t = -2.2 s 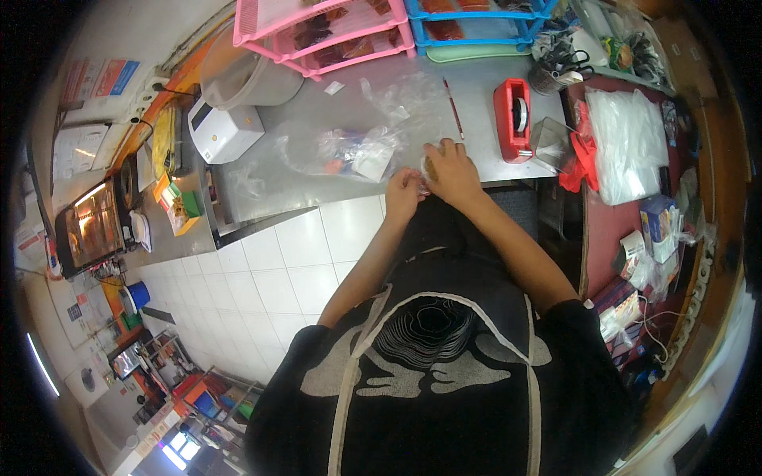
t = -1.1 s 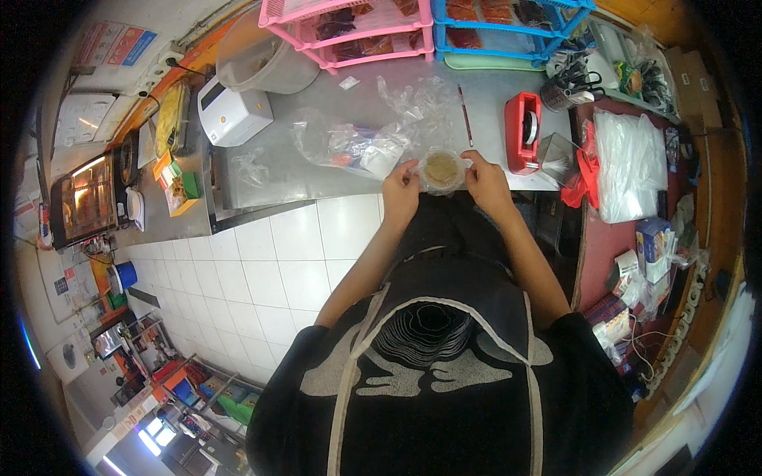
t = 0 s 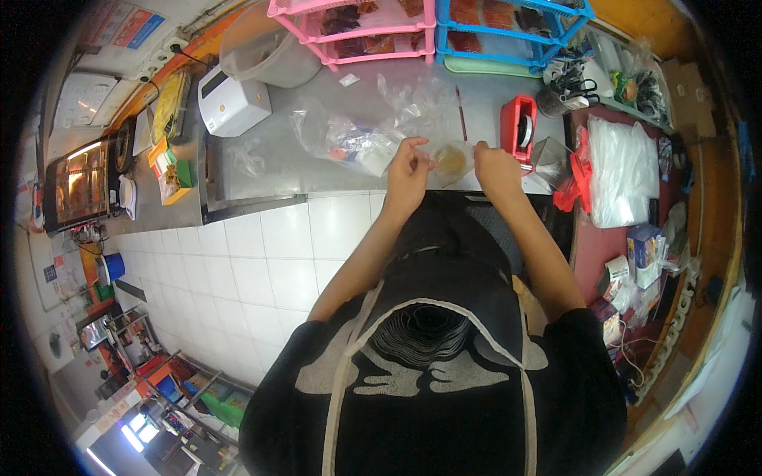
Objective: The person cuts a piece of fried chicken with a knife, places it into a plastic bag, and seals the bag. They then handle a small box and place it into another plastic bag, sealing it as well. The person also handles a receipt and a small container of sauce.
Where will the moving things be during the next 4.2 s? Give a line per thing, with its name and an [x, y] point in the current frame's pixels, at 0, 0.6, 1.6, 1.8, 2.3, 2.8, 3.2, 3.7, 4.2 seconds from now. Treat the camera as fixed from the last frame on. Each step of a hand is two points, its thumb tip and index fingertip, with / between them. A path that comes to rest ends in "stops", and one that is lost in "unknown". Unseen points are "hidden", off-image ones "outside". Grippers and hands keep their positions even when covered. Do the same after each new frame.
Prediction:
small round sauce cup: [450, 161] [446, 158] [445, 175] [449, 171] [455, 176] [442, 173] [449, 172] stops
left hand: [426, 156]/[425, 142] [425, 153]/[421, 134] [446, 166]/[440, 139] [440, 153]/[443, 145] [455, 161]/[461, 160] [447, 152]/[454, 153] [446, 162]/[448, 154] [443, 161]/[443, 153] [449, 168]/[450, 156]
right hand: [484, 155]/[486, 154] [474, 148]/[475, 138] [451, 162]/[454, 132] [457, 149]/[455, 120] [447, 137]/[447, 124] [453, 160]/[451, 151] [450, 147]/[442, 148] [451, 149]/[442, 155] [451, 154]/[448, 159]

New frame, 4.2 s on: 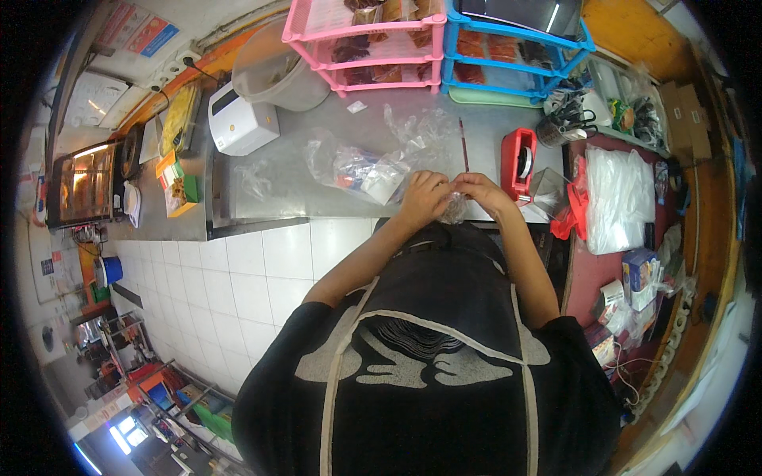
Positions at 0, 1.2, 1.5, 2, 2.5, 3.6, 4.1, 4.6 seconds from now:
small round sauce cup: [452, 207] [456, 196] [444, 182] [415, 151] hidden [341, 170] [345, 169] [350, 168]
small clear plastic sauce bag: [452, 205] [456, 193] [441, 179] [407, 148] hidden hidden hidden hidden
small printed food box: [369, 174] [369, 174] [369, 174] [369, 174] [347, 175] [345, 169] [339, 178] [354, 173]
clear plastic carrier bag: [355, 168] [355, 168] [355, 168] [350, 172] [340, 170] [343, 167] [340, 167] [356, 163]
left hand: [450, 198]/[452, 187] [442, 210]/[433, 214] [442, 201]/[442, 185] [314, 146]/[308, 151] [318, 158]/[329, 152] [303, 151]/[317, 138] [313, 153]/[331, 142] [350, 145]/[359, 144]
right hand: [453, 184]/[450, 189] [467, 171]/[472, 169] [446, 205]/[443, 173] [413, 166]/[431, 132] [361, 171]/[351, 142] [416, 190]/[408, 140] [349, 162]/[353, 134] [352, 148]/[354, 120]

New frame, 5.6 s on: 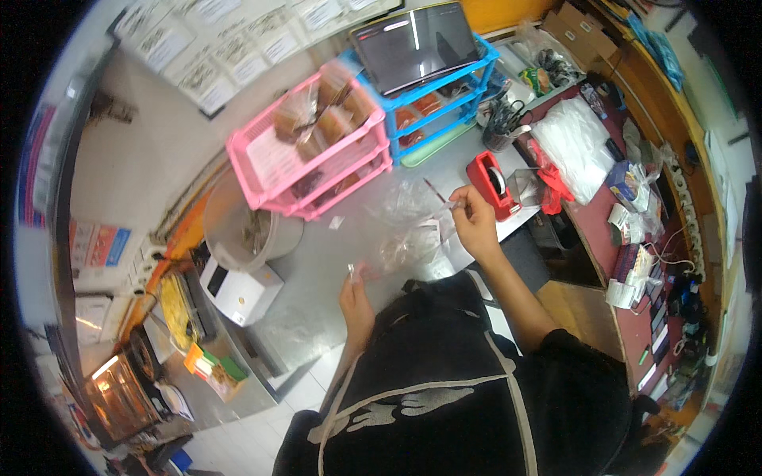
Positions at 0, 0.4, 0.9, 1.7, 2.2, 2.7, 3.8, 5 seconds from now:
thin dark utensil: hidden hidden hidden [408, 209] [410, 229] [410, 234] hidden hidden
left hand: [355, 276]/[363, 264] [358, 271]/[360, 260] [358, 275]/[360, 262] [360, 258]/[353, 231] [365, 261]/[354, 229] [358, 253]/[352, 231] [415, 246]/[413, 231] [399, 248]/[408, 248]
right hand: [453, 208]/[453, 202] [509, 118]/[515, 117] [517, 103]/[519, 95] [444, 198]/[439, 189] [435, 213]/[436, 211] [458, 207]/[452, 179] [395, 256]/[381, 246] [408, 221]/[408, 232]

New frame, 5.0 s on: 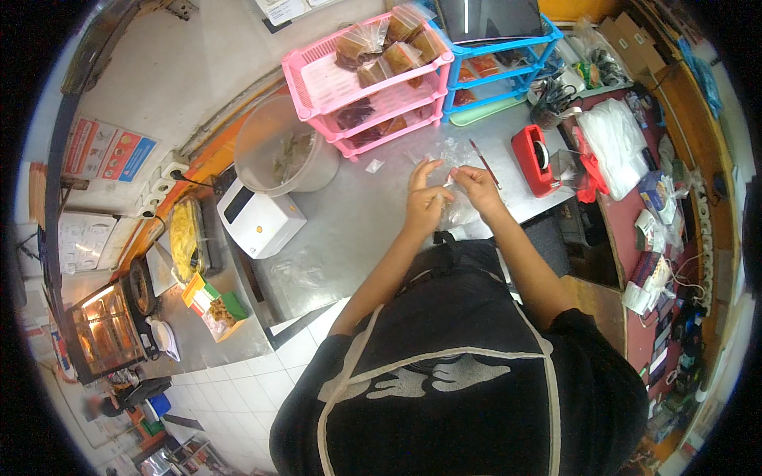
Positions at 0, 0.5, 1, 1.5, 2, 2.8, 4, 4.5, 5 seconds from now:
small printed food box: [460, 208] [451, 213] [465, 194] [466, 191] [453, 200] [514, 214] [458, 216] [456, 216] [462, 214]
clear plastic carrier bag: [456, 202] [446, 204] [462, 188] [463, 188] [455, 190] [496, 186] [451, 213] [447, 214] [454, 214]
left hand: [441, 196]/[449, 198] [440, 215]/[441, 208] [450, 199]/[447, 184] [463, 195]/[445, 183] [452, 177]/[448, 170] [465, 127]/[451, 120] [434, 218]/[430, 210] [434, 222]/[431, 213] [440, 220]/[437, 212]
right hand: [453, 172]/[450, 184] [450, 173]/[446, 184] [429, 190]/[431, 191] [427, 214]/[430, 215] [474, 223]/[486, 198] [531, 163]/[492, 153] [552, 185]/[553, 183] [559, 180]/[562, 178] [499, 175]/[496, 167]

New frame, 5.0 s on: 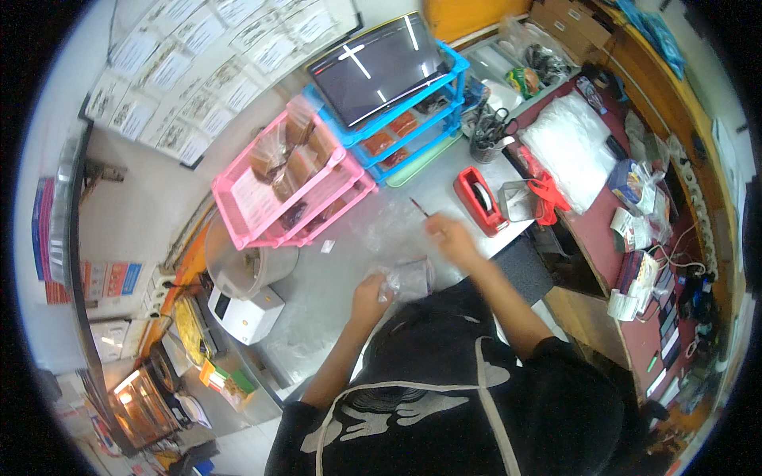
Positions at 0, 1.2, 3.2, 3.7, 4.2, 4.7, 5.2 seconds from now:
small printed food box: [411, 280] [430, 266] [413, 278] hidden hidden hidden [420, 275]
clear plastic carrier bag: [402, 282] [419, 263] [391, 285] [384, 280] [382, 282] [380, 281] [388, 286]
left hand: [390, 290]/[386, 284] [374, 285]/[373, 278] [380, 270]/[377, 271] [387, 274]/[387, 270] [388, 277]/[388, 270] [387, 277]/[388, 271] [382, 274]/[384, 270]
right hand: [437, 237]/[433, 228] [378, 280]/[378, 275] [389, 291]/[391, 275] [397, 280]/[401, 277] [397, 283]/[402, 281] [396, 277]/[399, 275] [388, 279]/[390, 274]

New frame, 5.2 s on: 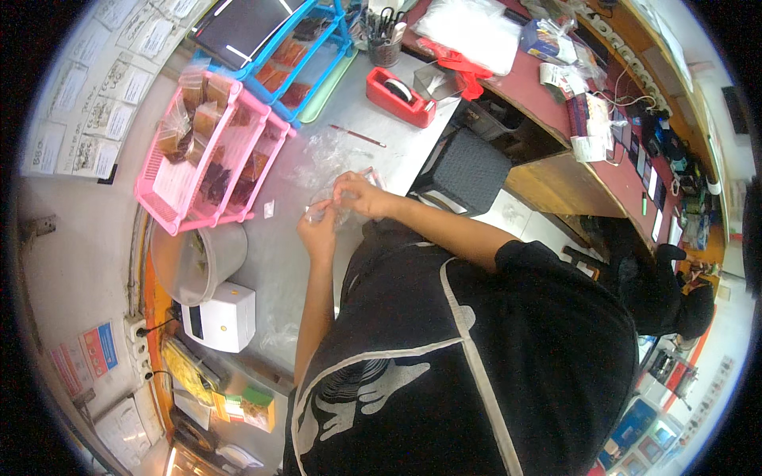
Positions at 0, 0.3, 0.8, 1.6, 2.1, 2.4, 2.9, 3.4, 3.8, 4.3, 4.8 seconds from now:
small printed food box: [367, 184] [365, 179] [372, 183] [524, 155] [547, 96] stops
clear plastic carrier bag: [339, 208] [338, 204] [360, 188] [519, 150] [551, 93] stops
white paper receipt: hidden hidden hidden hidden [716, 187] [716, 187] [707, 188] [670, 167] [583, 154] [597, 168] [600, 160]
left hand: [330, 205]/[331, 201] [329, 205]/[328, 200] [326, 211]/[323, 206] [454, 129]/[450, 126] [511, 75]/[506, 79] [493, 73]/[481, 71] [570, 98]/[555, 84] [659, 159]/[654, 160] [568, 142]/[557, 137] [582, 160]/[574, 154] [587, 153]/[580, 150]
right hand: [339, 208]/[339, 203] [342, 214]/[341, 203] [343, 222]/[346, 214] [528, 237]/[527, 239] [620, 223]/[616, 223] [689, 201]/[687, 199] [709, 191]/[707, 190] [659, 166]/[656, 163] [622, 160]/[628, 151] [620, 133]/[628, 120] [620, 133]/[625, 119]

